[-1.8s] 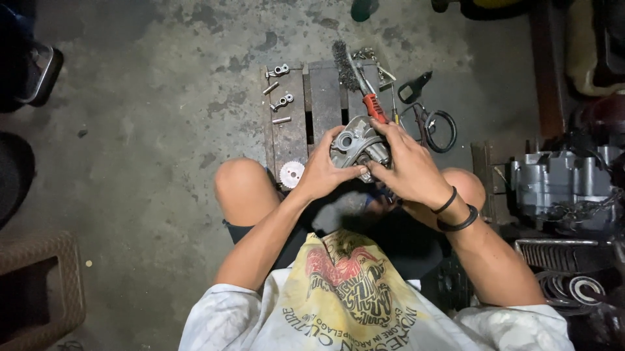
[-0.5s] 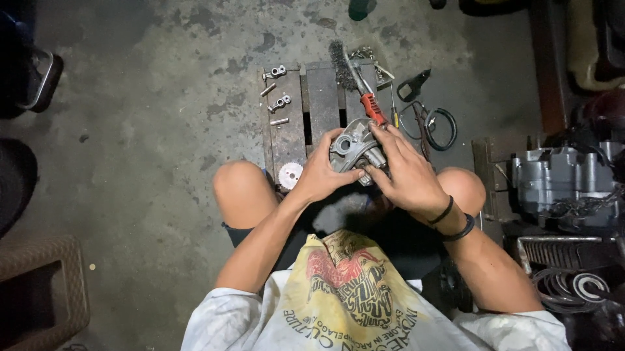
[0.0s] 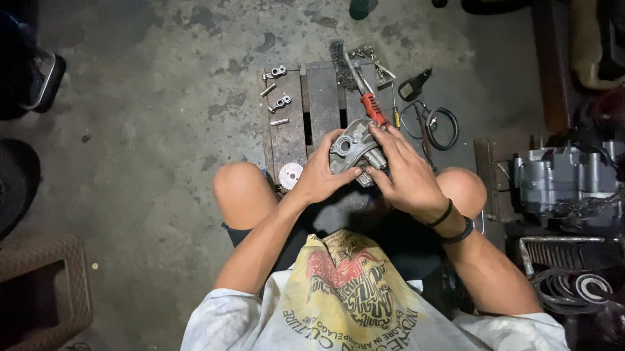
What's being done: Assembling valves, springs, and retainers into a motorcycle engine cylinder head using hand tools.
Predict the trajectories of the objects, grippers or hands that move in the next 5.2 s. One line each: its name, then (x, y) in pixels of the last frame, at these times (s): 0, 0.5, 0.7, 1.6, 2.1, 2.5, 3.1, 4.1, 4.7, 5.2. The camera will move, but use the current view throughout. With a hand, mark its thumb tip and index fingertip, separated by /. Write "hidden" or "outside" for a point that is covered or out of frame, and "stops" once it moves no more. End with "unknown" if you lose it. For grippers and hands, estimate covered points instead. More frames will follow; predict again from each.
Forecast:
left hand: (361, 171)/(346, 128) (359, 171)/(342, 130) (358, 170)/(342, 130) (357, 171)/(342, 129) (359, 168)/(341, 125) (358, 169)/(343, 126) (357, 166)/(342, 123) (354, 166)/(331, 129) (352, 166)/(335, 122) (343, 159)/(329, 125)
right hand: (369, 170)/(371, 128) (369, 168)/(371, 127) (368, 169)/(370, 127) (367, 169)/(369, 126) (367, 167)/(365, 124) (366, 167)/(368, 124) (365, 167)/(366, 123) (361, 166)/(360, 123) (361, 167)/(360, 124) (355, 166)/(354, 123)

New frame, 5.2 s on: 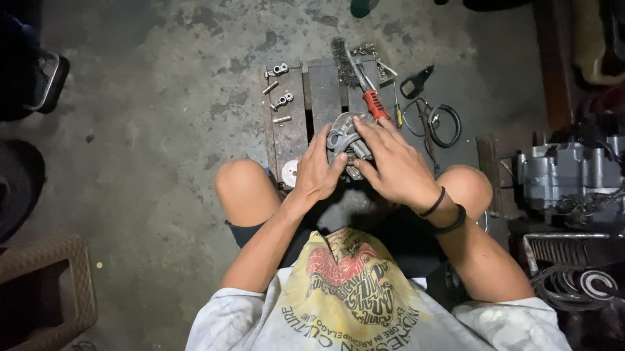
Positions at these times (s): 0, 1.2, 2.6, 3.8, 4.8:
left hand: (346, 156)/(330, 123) (359, 164)/(338, 115) (351, 172)/(340, 132) stops

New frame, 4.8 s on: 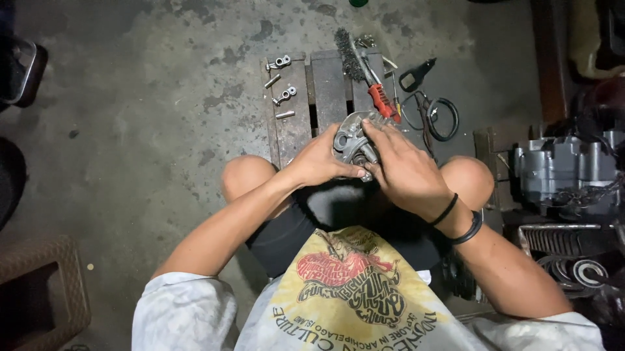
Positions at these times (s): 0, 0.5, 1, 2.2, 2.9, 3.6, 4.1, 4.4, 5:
silver motorcycle cylinder head: (360, 144) (360, 143) (358, 145) (356, 141) (352, 141) (354, 141) (347, 136) (344, 134) (344, 128)
left hand: (362, 175)/(349, 131) (363, 175)/(347, 137) (366, 175)/(346, 142) (363, 170)/(343, 137) (365, 169)/(345, 137) (361, 167)/(346, 126) (339, 138)/(327, 119) (337, 116)/(333, 113) (326, 117)/(319, 115)
right hand: (369, 164)/(365, 123) (368, 166)/(365, 122) (362, 165)/(362, 125) (362, 160)/(360, 125) (357, 156)/(355, 127) (367, 162)/(361, 124) (360, 138)/(349, 105) (352, 133)/(340, 107) (348, 115)/(336, 97)

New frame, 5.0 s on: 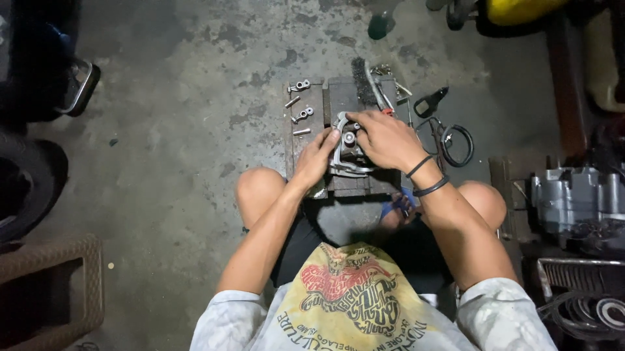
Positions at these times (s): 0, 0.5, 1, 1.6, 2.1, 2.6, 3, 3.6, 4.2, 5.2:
short steel rocker shaft: (292, 101) (292, 101) (292, 101) (291, 101) (315, 123) (321, 129) (314, 139) (319, 137) (326, 138) hidden
left hand: (338, 133)/(332, 132) (339, 148)/(329, 139) (327, 151)/(333, 140) (289, 104)/(283, 102) (327, 122)/(330, 112) (324, 130)/(322, 109) (318, 149)/(313, 132) (321, 141)/(318, 131) (327, 142)/(326, 132) (322, 137)/(318, 127)
right hand: (359, 133)/(349, 116) (352, 123)/(347, 105) (402, 97)/(403, 81) (398, 93)/(401, 79) (400, 97)/(400, 82) (401, 101)/(399, 88) (403, 104)/(403, 91) (403, 106)/(405, 91) (403, 108)/(403, 92) (507, 219)/(510, 212)

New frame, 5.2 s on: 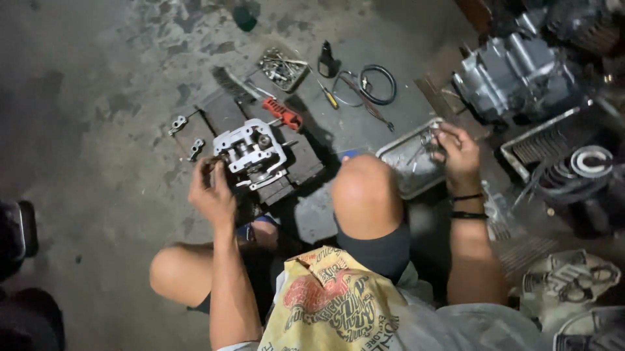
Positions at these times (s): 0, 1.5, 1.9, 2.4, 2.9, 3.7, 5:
short steel rocker shaft: hidden hidden hidden hidden (408, 120) (224, 145) (179, 217)
left hand: (219, 164)/(209, 158) (227, 163)/(219, 154) (228, 165)/(216, 158) (218, 166)/(205, 160) (414, 130)/(415, 115) (228, 148)/(217, 135) (183, 218)/(180, 210)
right hand: (442, 135)/(443, 126) (345, 100)/(343, 78) (284, 148)/(274, 127) (294, 110)/(285, 92) (466, 125)/(462, 134) (537, 109)/(527, 106) (270, 152)/(266, 139)

